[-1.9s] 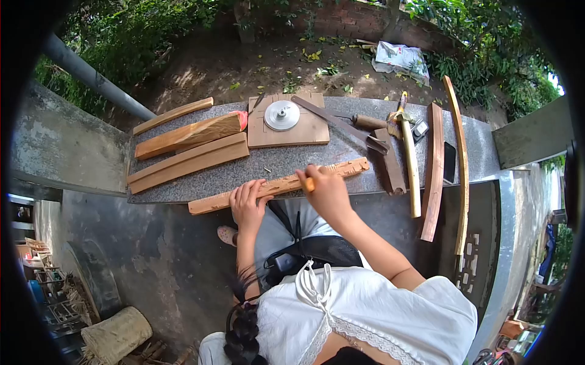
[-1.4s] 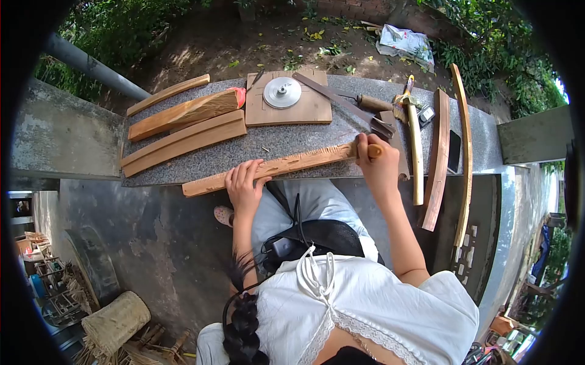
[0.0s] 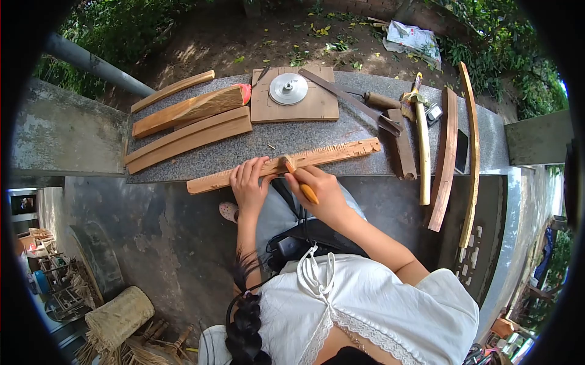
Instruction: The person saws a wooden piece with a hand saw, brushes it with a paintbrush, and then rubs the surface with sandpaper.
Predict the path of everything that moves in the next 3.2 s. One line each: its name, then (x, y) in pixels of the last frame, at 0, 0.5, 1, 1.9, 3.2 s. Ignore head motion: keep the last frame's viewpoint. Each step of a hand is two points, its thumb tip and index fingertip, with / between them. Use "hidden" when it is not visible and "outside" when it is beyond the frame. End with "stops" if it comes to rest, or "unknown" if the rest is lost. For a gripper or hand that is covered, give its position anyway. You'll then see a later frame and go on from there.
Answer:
orange-handled paintbrush: (298, 179) (299, 177) (349, 162) (392, 166) (357, 177)
right hand: (289, 179)/(294, 177) (290, 175)/(294, 172) (340, 154)/(342, 158) (396, 161)/(386, 166) (354, 176)/(357, 174)

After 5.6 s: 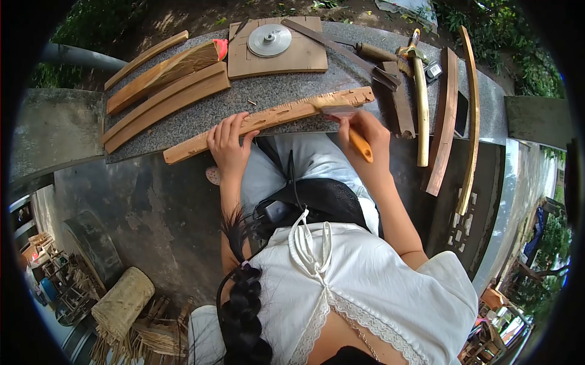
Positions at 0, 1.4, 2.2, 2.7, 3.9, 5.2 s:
orange-handled paintbrush: (347, 126) (286, 133) (277, 138) (238, 133) (204, 111) (166, 128)
right hand: (341, 122)/(348, 127) (272, 129)/(283, 126) (291, 125)/(285, 92) (288, 122)/(285, 92) (319, 55)/(310, 55) (317, 57)/(307, 59)

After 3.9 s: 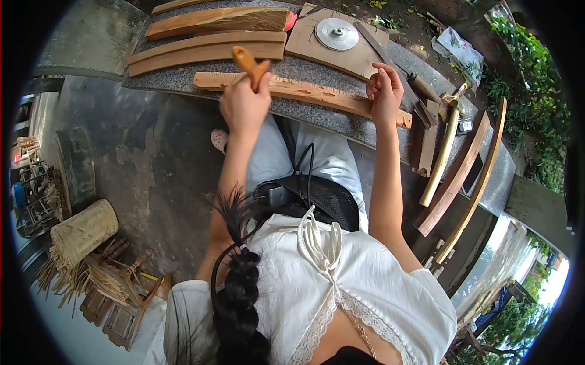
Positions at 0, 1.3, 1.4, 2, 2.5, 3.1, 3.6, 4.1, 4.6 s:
orange-handled paintbrush: (253, 71) (205, 71) (263, 70) (271, 111) (273, 113) (286, 116) (264, 70) (251, 71) (280, 74)
left hand: (266, 75)/(257, 76) (225, 72)/(214, 77) (272, 76)/(262, 78) (264, 97)/(272, 87) (273, 101)/(283, 94) (281, 107)/(289, 101) (274, 75)/(266, 75) (257, 76)/(248, 75) (283, 78)/(275, 77)
right hand: (382, 69)/(373, 65) (379, 70)/(369, 67) (378, 70)/(369, 68) (376, 71)/(366, 69) (376, 70)/(366, 68) (376, 71)/(366, 69) (375, 71)/(366, 69) (375, 71)/(365, 69) (369, 79)/(362, 71)

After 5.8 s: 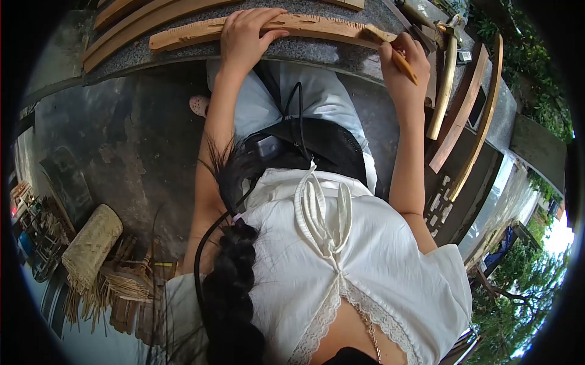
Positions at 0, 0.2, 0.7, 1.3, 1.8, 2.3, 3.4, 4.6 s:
light wooden plank with saw marks: (285, 25) (281, 24) (275, 27) (268, 44) (270, 43) (271, 43) (254, 45) (267, 41)
orange-handled paintbrush: (390, 51) (348, 54) (334, 47) (368, 56) (371, 67) (352, 68) (236, 63) (157, 44)
left hand: (289, 33)/(284, 11) (286, 32)/(280, 11) (283, 33)/(277, 12) (281, 55)/(283, 36) (283, 56)/(281, 40) (281, 55)/(279, 41) (212, 58)/(224, 41) (182, 53)/(178, 59)
right hand: (384, 44)/(392, 48) (339, 42)/(349, 41) (328, 38)/(339, 39) (369, 53)/(367, 49) (366, 59)/(363, 53) (349, 60)/(346, 54) (309, 71)/(330, 28) (328, 61)/(346, 33)

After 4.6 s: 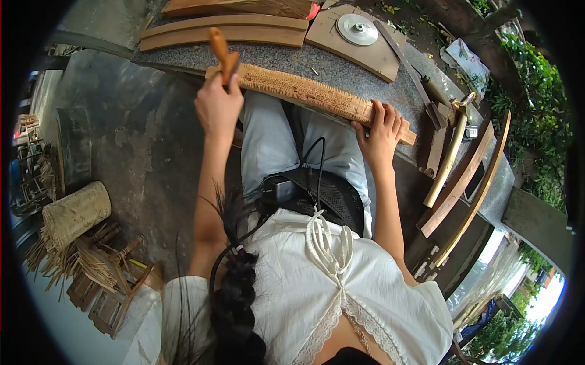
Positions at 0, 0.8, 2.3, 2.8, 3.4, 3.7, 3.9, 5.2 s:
light wooden plank with saw marks: (313, 93) (337, 102) (335, 102) (342, 100) (338, 101) (332, 100) (336, 92) (331, 95)
orange-handled paintbrush: (226, 60) (327, 101) (185, 65) (193, 41) (264, 34) stops
folded piece of sandpaper: (436, 116) (436, 116) (436, 116) (436, 116) (473, 132) (445, 139) (431, 134) (373, 101)
left hand: (241, 77)/(234, 80) (338, 108)/(325, 104) (218, 70)/(205, 77) (225, 49)/(205, 53) (307, 80)/(296, 53) (319, 108)/(323, 80) (324, 102)/(326, 79) (364, 140)/(385, 113)
right hand: (354, 123)/(375, 101) (357, 124)/(381, 103) (358, 124)/(381, 104) (429, 115)/(448, 108) (476, 136)/(479, 138) (450, 144)/(456, 136) (438, 142)/(444, 129) (379, 113)/(390, 104)

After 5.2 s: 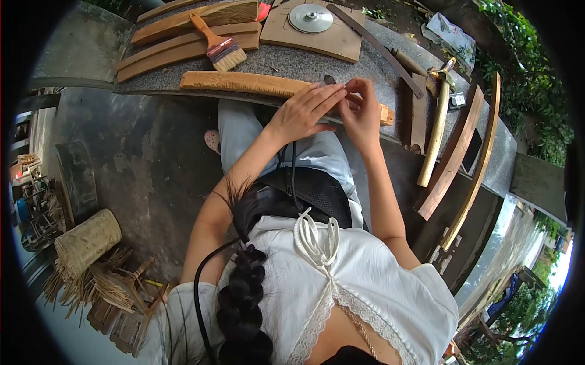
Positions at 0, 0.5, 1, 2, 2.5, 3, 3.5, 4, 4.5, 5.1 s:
light wooden plank with saw marks: (289, 88) (277, 87) (275, 86) (275, 87) (289, 89) (300, 90) (298, 90) (300, 90) (302, 91) (306, 91)
folded piece of sandpaper: (333, 84) (323, 95) (287, 85) (241, 80) (259, 81) (267, 84) (283, 88) (272, 85) (271, 82) (227, 75)
left hand: (333, 126)/(344, 93) (306, 102)/(323, 89) (273, 96)/(283, 76) (233, 94)/(239, 71) (250, 97)/(259, 75) (257, 104)/(269, 80) (266, 104)/(279, 80) (257, 104)/(269, 77) (254, 100)/(268, 77) (221, 95)/(232, 70)
right hand: (341, 95)/(350, 83) (364, 83)/(364, 81) (355, 86)/(355, 87) (353, 88)/(353, 87) (354, 90)/(354, 87) (462, 130)/(470, 129) (472, 136)/(479, 135) (359, 88)/(361, 86) stops

